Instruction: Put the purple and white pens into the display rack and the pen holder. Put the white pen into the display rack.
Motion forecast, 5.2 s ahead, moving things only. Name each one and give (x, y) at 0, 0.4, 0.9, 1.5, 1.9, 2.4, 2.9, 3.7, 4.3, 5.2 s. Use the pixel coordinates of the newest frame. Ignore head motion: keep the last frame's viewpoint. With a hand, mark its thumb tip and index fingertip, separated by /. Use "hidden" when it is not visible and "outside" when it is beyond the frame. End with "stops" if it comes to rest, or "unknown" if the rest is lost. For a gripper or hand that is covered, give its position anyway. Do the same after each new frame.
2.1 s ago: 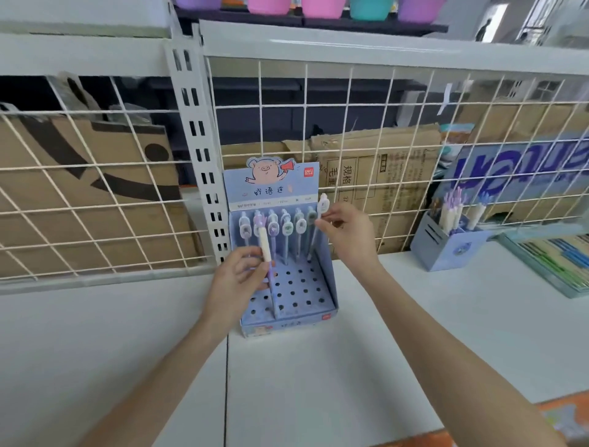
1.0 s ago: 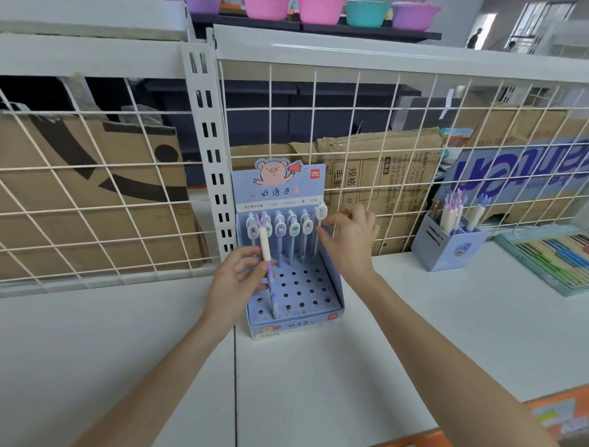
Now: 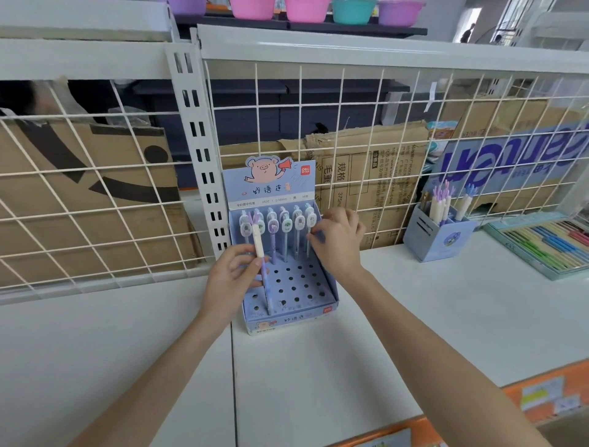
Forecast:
purple and white pen: (261, 261) (262, 267) (260, 265) (288, 269) (398, 265) (456, 191) (470, 192) (456, 211) hidden hidden
left hand: (261, 258)/(259, 248) (261, 261)/(259, 251) (260, 262)/(259, 253) (290, 263)/(281, 241) (395, 260)/(386, 205) (446, 193)/(434, 157) (455, 198)/(461, 155) (430, 208)/(444, 187) (218, 385)/(212, 344) outside
right hand: (311, 231)/(314, 231) (313, 233)/(314, 232) (312, 232)/(313, 232) (349, 284)/(352, 267) (431, 287)/(435, 264) (450, 268)/(443, 250) (443, 281)/(432, 278) (444, 281)/(433, 281) (278, 351)/(254, 324) outside

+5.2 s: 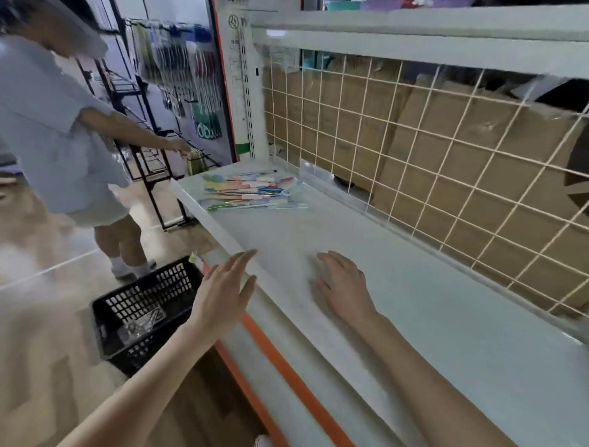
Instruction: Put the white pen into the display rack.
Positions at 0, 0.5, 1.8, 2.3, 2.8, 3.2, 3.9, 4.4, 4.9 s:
white pen with round mint top: (281, 206) (281, 206) (286, 202) (369, 255) outside outside outside outside outside
white pen with round top: hidden (267, 205) (257, 203) (322, 235) (526, 319) outside outside outside outside
left hand: (254, 275)/(256, 248) (243, 208)/(250, 202) (255, 204)/(262, 200) (315, 234)/(326, 229) (536, 323)/(550, 298) outside outside outside outside
right hand: (318, 277)/(317, 252) (305, 212)/(310, 202) (310, 206)/(314, 201) (399, 251)/(410, 238) outside outside outside outside outside

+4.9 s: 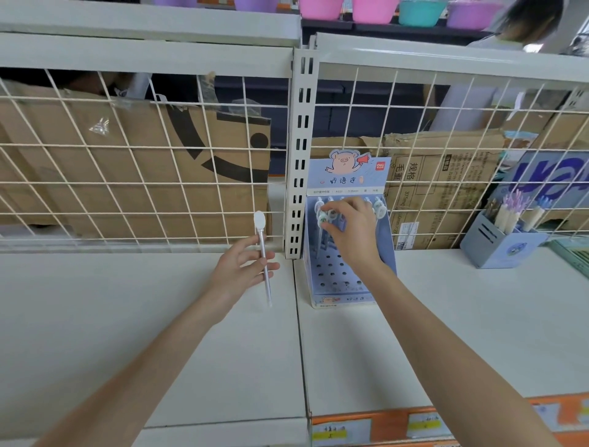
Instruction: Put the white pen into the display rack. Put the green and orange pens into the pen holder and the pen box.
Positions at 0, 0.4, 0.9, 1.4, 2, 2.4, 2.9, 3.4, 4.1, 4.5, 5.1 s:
white pen with round top: (264, 258) (277, 259) (317, 266) (347, 224) (340, 222) (339, 229) (333, 232) (333, 233) hidden hidden hidden
left hand: (266, 259)/(265, 237) (280, 260)/(280, 237) (318, 273)/(323, 247) (325, 287)/(322, 246) (322, 284)/(317, 260) (321, 285)/(315, 261) (321, 284)/(311, 266) (318, 283)/(307, 268) (257, 281)/(266, 273) outside/(2, 337) outside
right hand: (323, 224)/(323, 208) (324, 218)/(323, 198) (322, 235)/(322, 219) (355, 204)/(357, 192) (344, 207)/(347, 200) (344, 213)/(344, 205) (337, 223)/(337, 214) (336, 220)/(336, 214) (308, 226)/(299, 209) (117, 286)/(90, 279) outside

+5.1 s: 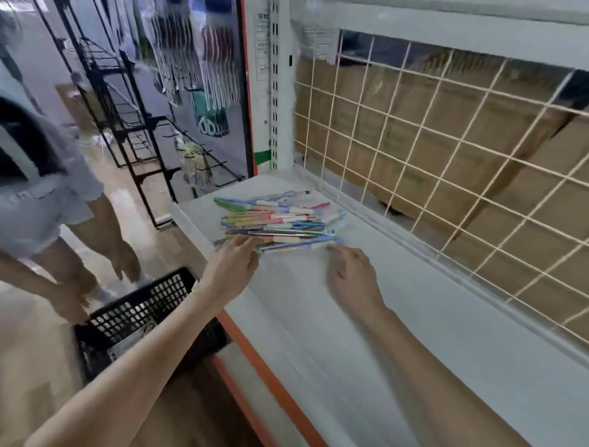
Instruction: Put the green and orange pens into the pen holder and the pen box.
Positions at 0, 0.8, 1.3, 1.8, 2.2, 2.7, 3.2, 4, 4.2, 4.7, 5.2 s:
green pen: (287, 275) (265, 244) (289, 233) outside hidden hidden hidden hidden hidden hidden hidden
orange, blue and white pen: (299, 246) (309, 253) (359, 249) outside hidden hidden hidden hidden hidden hidden hidden
left hand: (253, 251)/(262, 239) (263, 249)/(267, 241) (275, 246)/(278, 238) (563, 363)/(572, 350) outside unknown
right hand: (337, 271)/(332, 248) (335, 256)/(343, 247) (383, 239)/(387, 233) outside unknown

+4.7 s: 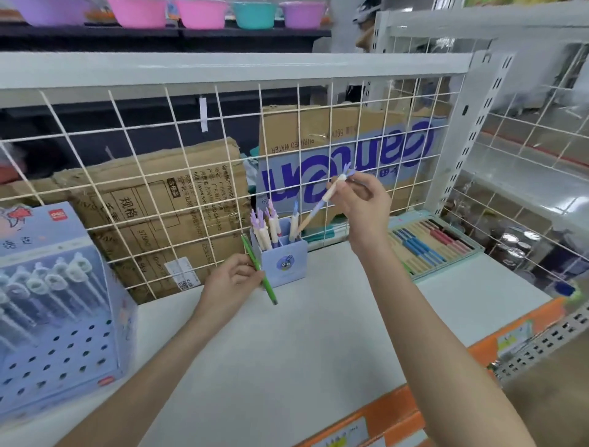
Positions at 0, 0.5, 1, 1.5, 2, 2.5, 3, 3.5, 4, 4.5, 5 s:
green pen: (260, 269) (251, 268) (273, 287) (331, 270) (419, 233) (409, 242) (407, 247) (404, 250) (404, 250) (406, 249) (416, 251)
orange, blue and white pen: (319, 206) (301, 233) stops
left hand: (263, 273)/(259, 268) (256, 271)/(252, 267) (280, 291)/(276, 284) (323, 259)/(308, 225) (405, 216)/(404, 207) (391, 224)/(385, 219) (387, 231)/(381, 227) (380, 237)/(379, 230) (383, 236)/(376, 231) (373, 237)/(386, 229) (331, 273)/(331, 243)
right hand: (336, 185)/(342, 176) (302, 225)/(304, 222) (317, 279)/(310, 270) (345, 308)/(344, 298) (420, 261)/(420, 258) (412, 257)/(408, 254) (410, 264)/(406, 253) (410, 263)/(404, 255) (410, 263)/(403, 257) (409, 263)/(402, 257) (354, 273)/(341, 255)

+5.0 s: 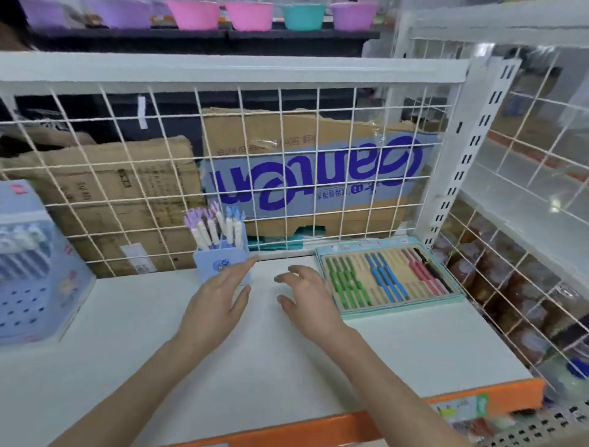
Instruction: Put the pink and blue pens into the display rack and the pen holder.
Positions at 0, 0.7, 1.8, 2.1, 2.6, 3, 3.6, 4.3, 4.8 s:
left hand: (249, 286)/(255, 255) outside outside outside outside outside outside outside outside
right hand: (278, 291)/(273, 270) outside outside outside outside outside outside outside outside

